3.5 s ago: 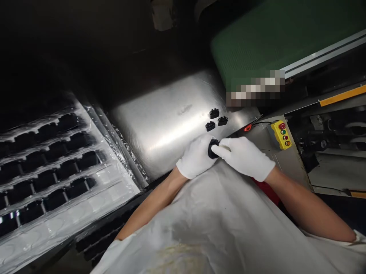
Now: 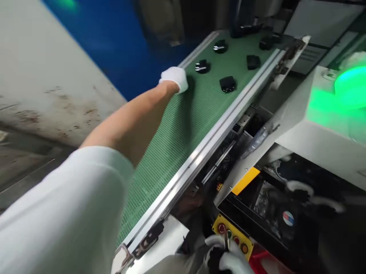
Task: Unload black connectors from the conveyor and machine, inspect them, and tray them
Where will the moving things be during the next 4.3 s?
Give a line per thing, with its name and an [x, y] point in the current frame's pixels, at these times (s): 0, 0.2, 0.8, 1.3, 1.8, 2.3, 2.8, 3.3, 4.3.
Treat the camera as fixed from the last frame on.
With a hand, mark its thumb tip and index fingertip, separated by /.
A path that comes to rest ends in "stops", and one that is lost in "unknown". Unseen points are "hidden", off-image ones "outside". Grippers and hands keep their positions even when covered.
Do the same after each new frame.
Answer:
black plastic connector: [216, 259] [219, 248] hidden hidden hidden hidden hidden hidden hidden
left hand: [187, 81]/[180, 82] [183, 94]/[180, 92] unknown
right hand: [217, 257]/[208, 242] [218, 248]/[208, 227] unknown

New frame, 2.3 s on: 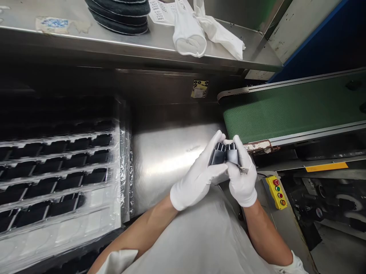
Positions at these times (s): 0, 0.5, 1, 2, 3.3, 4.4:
black plastic connector: [232, 155] [238, 157] [232, 156] [220, 156] [220, 170] [222, 164]
black plastic connector: [218, 155] [217, 156] [206, 153] [203, 154] [198, 164] [187, 164]
slim metal hand tool: [243, 170] [258, 166] [255, 155] [232, 165] [227, 183] [226, 160]
left hand: [225, 163]/[223, 133] [224, 162]/[221, 139] [221, 164]/[206, 134] [206, 154]/[197, 148] [204, 163]/[214, 160] [203, 173]/[209, 152]
right hand: [227, 161]/[236, 137] [230, 158]/[234, 145] [220, 158]/[233, 138] [215, 164]/[219, 148] [215, 161]/[215, 170] [204, 166]/[202, 157]

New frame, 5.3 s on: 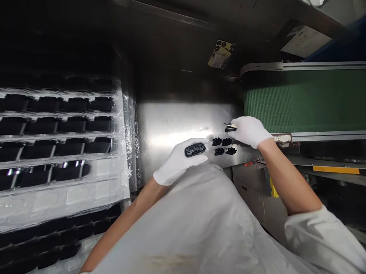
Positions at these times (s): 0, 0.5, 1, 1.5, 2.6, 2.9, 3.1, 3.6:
black plastic connector: [230, 128] [224, 134] stops
black plastic connector: [195, 149] [188, 152] [205, 157] [212, 170] hidden hidden [296, 264] [258, 223]
slim metal hand tool: [229, 124] [218, 123] [213, 158] hidden hidden hidden [297, 249] [286, 233]
left hand: [210, 158]/[209, 143] [200, 164]/[198, 151] [214, 163]/[207, 150] [219, 172]/[214, 163] [252, 227]/[250, 220] [263, 233]/[264, 224] [308, 272]/[305, 258] [254, 242]/[252, 226]
right hand: [226, 130]/[233, 133] [216, 123]/[224, 129] [220, 163]/[227, 171] unknown

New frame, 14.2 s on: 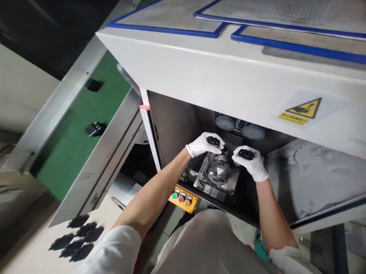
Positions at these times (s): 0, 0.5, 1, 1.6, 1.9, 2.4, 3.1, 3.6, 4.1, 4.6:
black plastic connector: [213, 141] [220, 136] [173, 169] outside outside outside outside hidden hidden hidden
black plastic connector: [246, 154] hidden hidden outside outside outside hidden hidden hidden hidden
black plastic connector: hidden [84, 243] [84, 243] [84, 243] [84, 243] [85, 243] [88, 269] [216, 129] [213, 137] [215, 142]
black plastic connector: hidden [96, 226] [96, 226] [96, 226] [96, 226] [97, 227] [138, 234] [255, 142] [250, 151] [244, 151]
left hand: [223, 152]/[224, 143] [215, 149]/[218, 140] [161, 181]/[165, 173] outside outside outside/[54, 259] [64, 266]/[66, 263] [219, 141]/[215, 138] [221, 145]/[218, 141] [220, 134]/[218, 140]

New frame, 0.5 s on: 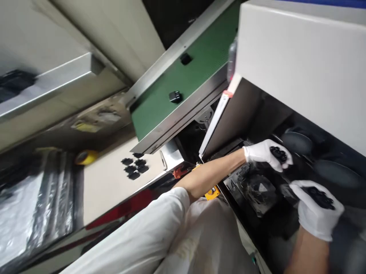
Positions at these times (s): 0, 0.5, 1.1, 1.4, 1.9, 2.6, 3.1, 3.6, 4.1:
black plastic connector: [278, 155] [216, 163] [101, 195] [97, 195] [96, 199] [96, 199] hidden hidden hidden
black plastic connector: hidden hidden [104, 194] [87, 192] [88, 191] hidden hidden hidden hidden
black plastic connector: [134, 175] [134, 175] [134, 175] [134, 175] [134, 176] [131, 197] [280, 146] [267, 150] [268, 157]
black plastic connector: [143, 168] [143, 168] [143, 168] [143, 168] [143, 170] [166, 196] [332, 187] [311, 190] [303, 187]
left hand: [276, 170]/[284, 161] [211, 174]/[212, 165] [85, 201]/[84, 199] [81, 199]/[84, 194] [113, 185]/[117, 177] [123, 188]/[124, 186] [293, 167]/[283, 159] [286, 169]/[279, 161] [292, 158]/[283, 162]

